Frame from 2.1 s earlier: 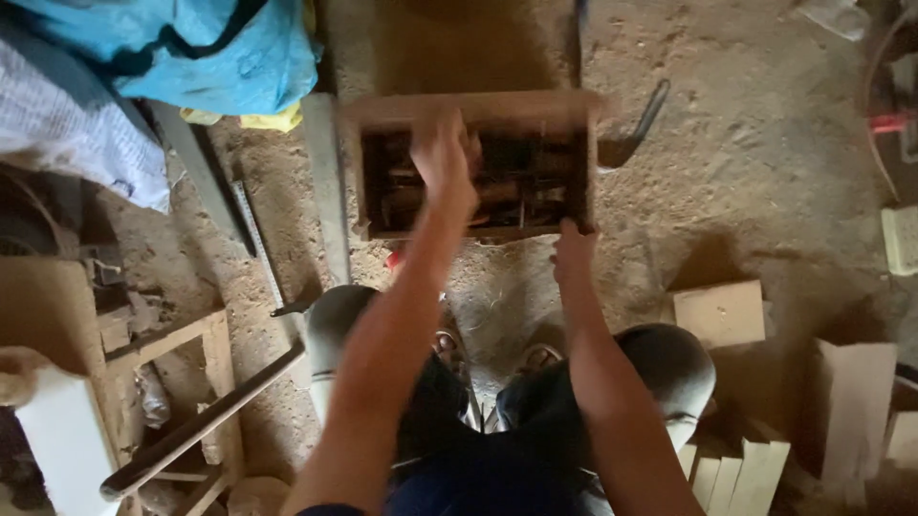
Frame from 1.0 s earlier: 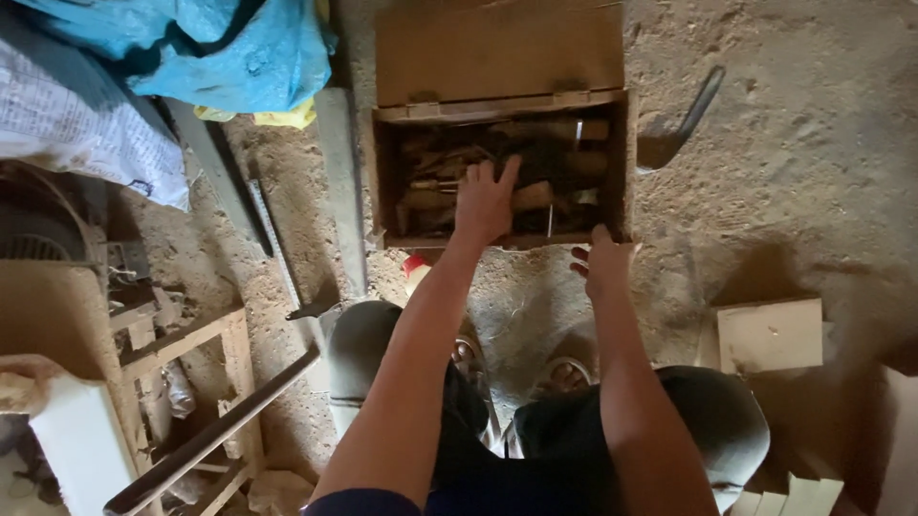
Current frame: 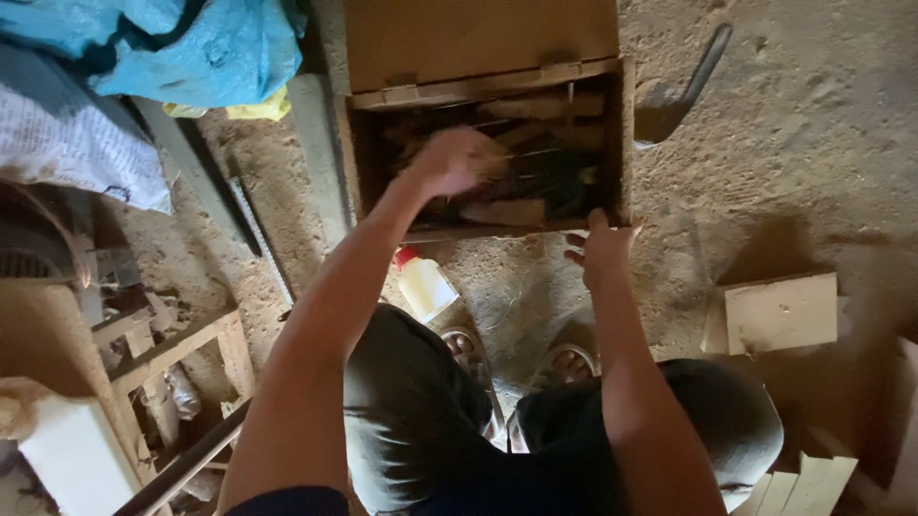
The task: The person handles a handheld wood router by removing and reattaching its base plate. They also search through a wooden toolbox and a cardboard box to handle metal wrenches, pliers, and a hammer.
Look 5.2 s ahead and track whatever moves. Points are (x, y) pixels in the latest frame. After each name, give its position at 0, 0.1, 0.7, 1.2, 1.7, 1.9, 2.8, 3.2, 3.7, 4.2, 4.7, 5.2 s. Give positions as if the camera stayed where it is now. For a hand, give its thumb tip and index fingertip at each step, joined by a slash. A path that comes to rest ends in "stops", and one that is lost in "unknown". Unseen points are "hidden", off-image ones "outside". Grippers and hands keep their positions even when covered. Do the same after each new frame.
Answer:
large adjustable wrench: hidden hidden hidden hidden (441, 178) (546, 221) (692, 253) (649, 226) (736, 251) (701, 222) (701, 238) (714, 242)
combination spanner: hidden hidden hidden hidden hidden hidden (386, 165) (650, 185) (738, 226) (691, 197) (696, 227) (706, 228)
wooden-handled chisel: (495, 212) (495, 212) (495, 212) (495, 212) (495, 212) (495, 212) (495, 212) (496, 211) (498, 210) (499, 209) (496, 204) (448, 121)
coiled green cord: (567, 183) (567, 183) (567, 183) (567, 183) (567, 183) (567, 183) (567, 183) (567, 183) (567, 183) (567, 183) (567, 183) (550, 147)
T-handle socket wrench: hidden hidden hidden (483, 160) (435, 231) (435, 231) (435, 231) (480, 179) (510, 144) (484, 137) stops
dirty rag: hidden hidden hidden hidden (432, 138) (483, 179) (416, 139) hidden hidden hidden hidden hidden
left hand: (493, 172)/(492, 161) (451, 157)/(451, 158) (447, 168)/(451, 155) (450, 139)/(435, 145) (400, 176)/(385, 201) (434, 97)/(428, 138) (347, 182)/(347, 194) (521, 200)/(529, 180) (472, 154)/(466, 143) (501, 202)/(493, 187) (507, 217)/(502, 187) (492, 146)/(480, 115)
right hand: (598, 211)/(621, 213) (598, 211)/(624, 214) (597, 212)/(616, 213) (595, 211)/(612, 208) (468, 211)/(562, 162) (562, 251)/(481, 214) (670, 209)/(654, 210) (649, 194)/(622, 172) (716, 201)/(724, 239) (690, 178)/(695, 170) (699, 198)/(712, 198) (706, 200)/(715, 198)

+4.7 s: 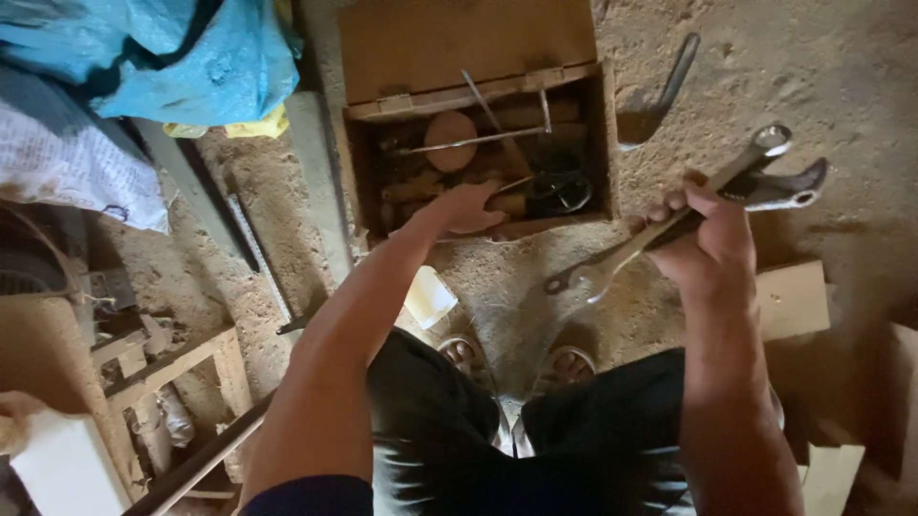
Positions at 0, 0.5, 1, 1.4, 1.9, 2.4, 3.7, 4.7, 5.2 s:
large adjustable wrench: (688, 222) (701, 223) (682, 213) (697, 216) (706, 228) (697, 242) (629, 214) stops
combination spanner: (683, 212) (692, 210) (676, 199) (693, 201) (703, 214) (693, 229) (626, 207) stops
wooden-handled chisel: (491, 206) (442, 128) (435, 152) hidden hidden hidden hidden hidden hidden
coiled green cord: (559, 186) (541, 144) (573, 150) (560, 160) hidden hidden (459, 122) (436, 128) (435, 119)
round orange sanding disc: (450, 140) (450, 140) (450, 140) (450, 140) (450, 140) (450, 140) (469, 128) hidden hidden
T-handle socket wrench: hidden hidden hidden (448, 177) (448, 177) (448, 177) (458, 141) stops
left hand: (502, 219)/(496, 192) (485, 151)/(472, 122) (552, 209)/(569, 158) (509, 165)/(522, 144) (559, 194)/(566, 191) (555, 197)/(558, 198) (453, 146)/(440, 143) (437, 168)/(429, 167) (460, 195)/(455, 175)
right hand: (683, 185)/(695, 183) (690, 185)/(698, 181) (663, 184)/(680, 183) (677, 189)/(695, 188) (688, 200)/(705, 201) (682, 215)/(682, 224) (626, 202)/(626, 193) (618, 206)/(619, 201) (619, 207)/(613, 201)

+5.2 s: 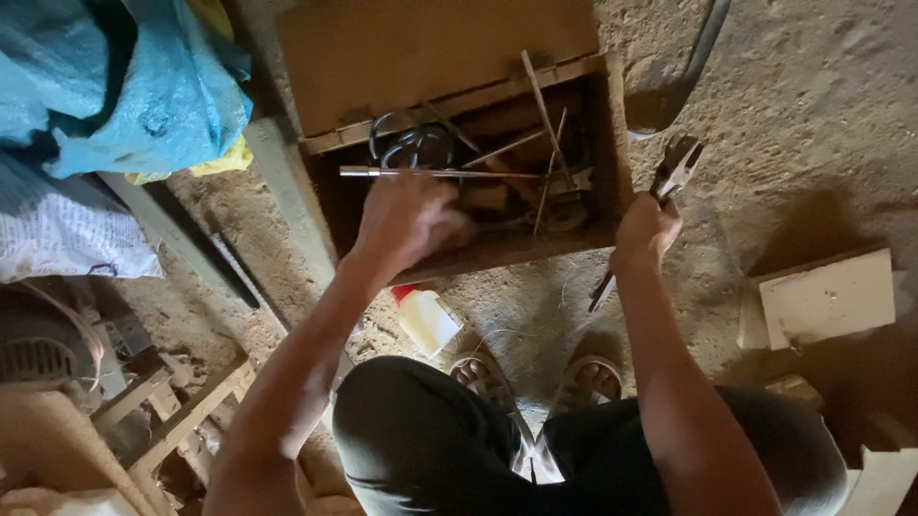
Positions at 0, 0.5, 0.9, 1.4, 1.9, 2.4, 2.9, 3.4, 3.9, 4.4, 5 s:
large adjustable wrench: (653, 215) (650, 213) (657, 124) (636, 110) (623, 112) (623, 110) (626, 110) (616, 111) stops
combination spanner: (647, 208) (644, 206) (639, 110) (620, 94) (609, 99) (608, 98) (611, 101) (602, 98) stops
coiled green cord: (413, 143) (402, 142) (389, 216) (392, 245) (395, 285) stops
T-handle socket wrench: (505, 149) (505, 149) (451, 240) (453, 271) (459, 248) stops
thin metal file: (456, 132) (453, 190) (451, 229) (449, 272) (439, 258) (439, 258) (439, 258) (439, 258) (439, 258) (439, 258) hidden
left hand: (453, 226)/(445, 204) (466, 202)/(474, 147) (483, 231)/(470, 201) (425, 258)/(448, 233) (414, 186)/(406, 172) (437, 175)/(430, 155) (425, 177)/(418, 173) (410, 175)/(407, 179) (391, 168)/(389, 164) (406, 180)/(389, 178) (451, 293)/(469, 248)
right hand: (641, 206)/(634, 198) (638, 202)/(634, 194) (634, 120)/(655, 104) (598, 116)/(609, 142) (605, 125)/(610, 124) (612, 127)/(614, 133) (610, 131)/(617, 133) (609, 130)/(614, 136) (604, 125)/(609, 130) stops

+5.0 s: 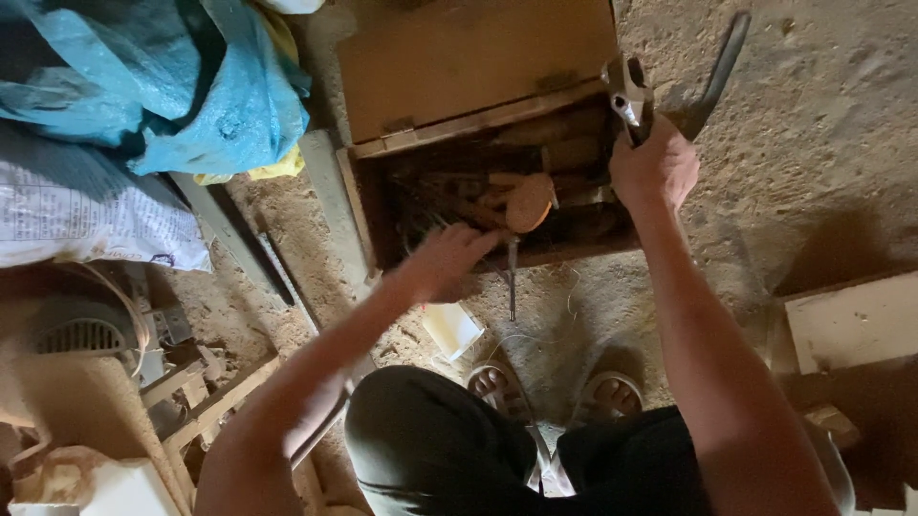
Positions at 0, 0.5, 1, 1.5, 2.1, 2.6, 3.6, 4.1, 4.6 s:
large adjustable wrench: (637, 122) (637, 121) (642, 121) (642, 120) (698, 200) (694, 208) (671, 152) stops
combination spanner: (622, 110) (622, 110) (627, 110) (628, 109) (679, 198) (670, 202) (658, 143) stops
round orange sanding disc: (529, 204) (529, 204) (529, 204) (529, 204) (529, 204) (529, 204) (509, 200) (498, 163) (498, 163)
T-handle socket wrench: hidden (487, 156) (503, 174) stops
wooden-handled tool: hidden hidden hidden hidden (423, 198) (455, 191) (519, 141) (519, 141) hidden
left hand: (477, 285)/(496, 245) (506, 157)/(503, 157) (490, 186)/(493, 185) (450, 209)/(465, 198) (434, 197)/(452, 191) (438, 207)/(426, 176) (502, 246)/(513, 189) (462, 159)/(465, 151) (490, 206)/(498, 193)
right hand: (625, 136)/(637, 139) (630, 135)/(637, 143) (633, 131)/(635, 132) (623, 132)/(635, 136) (704, 178)/(653, 170) (690, 179)/(653, 174) (635, 143)/(658, 165) (632, 141)/(651, 171) (634, 138)/(653, 162)

